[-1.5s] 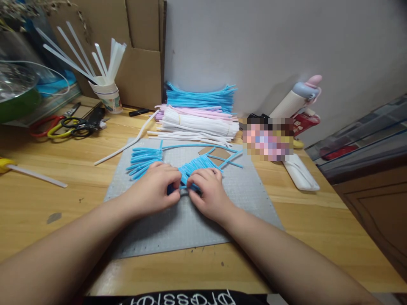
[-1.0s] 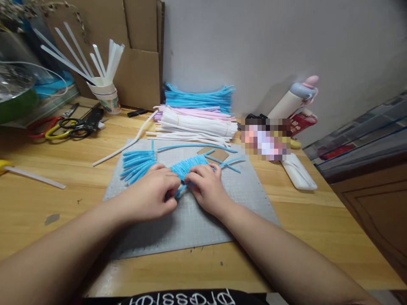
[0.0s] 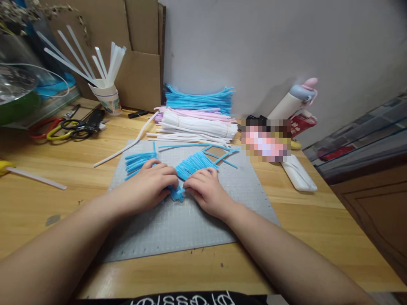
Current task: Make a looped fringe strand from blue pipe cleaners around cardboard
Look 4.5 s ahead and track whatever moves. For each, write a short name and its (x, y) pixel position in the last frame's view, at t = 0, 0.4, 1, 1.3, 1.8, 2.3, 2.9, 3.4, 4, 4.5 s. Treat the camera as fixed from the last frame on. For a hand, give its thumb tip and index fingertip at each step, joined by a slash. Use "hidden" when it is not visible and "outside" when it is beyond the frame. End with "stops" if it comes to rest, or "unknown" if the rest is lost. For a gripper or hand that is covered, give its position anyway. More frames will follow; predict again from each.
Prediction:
left hand: (166, 189)/(176, 192) (165, 192)/(174, 195) (173, 194)/(179, 193) (174, 193)/(176, 194) (183, 197)/(182, 191) (180, 184)/(177, 178) (180, 185)/(179, 190) (175, 188)/(174, 192) stops
right hand: (188, 188)/(184, 190) (189, 188)/(185, 189) (190, 188)/(184, 189) (189, 190)/(182, 191) (187, 189)/(183, 191) (193, 188)/(188, 189) (186, 190)/(182, 187) (186, 190)/(185, 185) (193, 190)/(194, 177) (179, 196)/(181, 183)

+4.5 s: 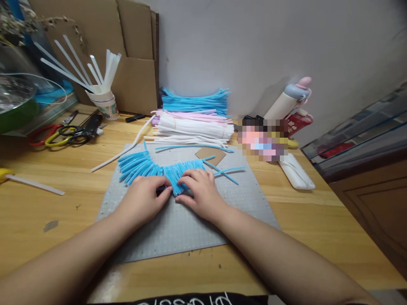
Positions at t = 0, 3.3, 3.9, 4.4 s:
left hand: (172, 188)/(172, 192) (172, 192)/(177, 190) (158, 188)/(169, 187) (161, 189)/(168, 189)

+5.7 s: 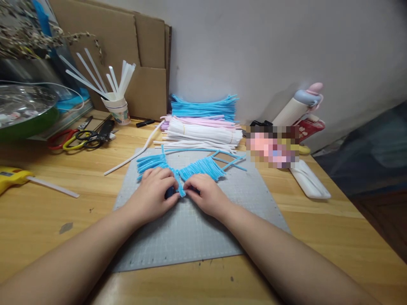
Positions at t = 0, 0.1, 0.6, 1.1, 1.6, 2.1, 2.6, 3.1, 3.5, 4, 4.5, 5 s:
right hand: (186, 190)/(185, 192) (186, 191)/(184, 192) (189, 181)/(185, 184) (190, 185)/(187, 179) (193, 185)/(186, 184) (185, 191)/(182, 190) (186, 191)/(185, 192) (185, 188)/(184, 189) (188, 188)/(184, 186) (184, 191)/(184, 188) (182, 192)/(184, 190) (185, 190)/(180, 192)

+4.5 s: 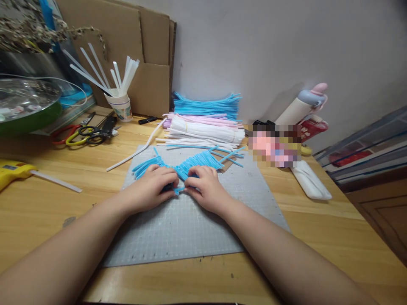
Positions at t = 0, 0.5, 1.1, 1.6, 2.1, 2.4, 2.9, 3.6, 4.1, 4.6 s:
left hand: (176, 192)/(175, 190) (178, 192)/(181, 191) (181, 188)/(180, 190) (178, 191)/(178, 195) (170, 196)/(176, 193) (166, 194)/(174, 189) (164, 188)/(168, 182) (164, 188)/(170, 184) (173, 187)/(176, 189) (177, 194)/(175, 194)

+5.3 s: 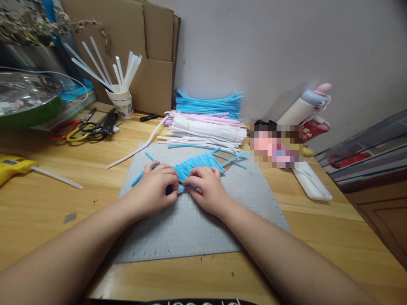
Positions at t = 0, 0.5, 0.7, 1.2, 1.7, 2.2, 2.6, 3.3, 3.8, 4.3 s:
left hand: (175, 190)/(175, 194) (179, 192)/(176, 194) (171, 180)/(172, 179) (174, 190)/(179, 193) (175, 195)/(180, 193) (185, 197)/(172, 197) (184, 195)/(176, 191) (179, 191)/(178, 195) (179, 186)/(182, 186) (172, 190)/(175, 192)
right hand: (189, 187)/(184, 186) (186, 190)/(183, 190) (186, 188)/(183, 189) (185, 191)/(178, 191) (184, 191)/(179, 193) (183, 191)/(181, 194) (189, 189)/(185, 190) stops

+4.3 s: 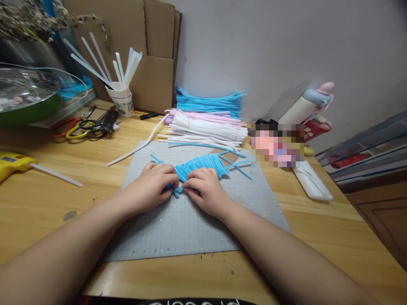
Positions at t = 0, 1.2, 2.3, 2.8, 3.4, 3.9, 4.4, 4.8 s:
left hand: (172, 188)/(175, 191) (179, 191)/(175, 195) (170, 205)/(164, 211) (179, 181)/(184, 179) (173, 193)/(178, 192) (164, 196)/(170, 194) (172, 195)/(170, 191) (173, 199)/(174, 193)
right hand: (185, 189)/(183, 189) (184, 189)/(181, 189) (181, 197)/(178, 196) (184, 199)/(180, 196) (182, 203)/(178, 205) (181, 194)/(180, 195) (180, 194)/(177, 193) (177, 197)/(176, 194)

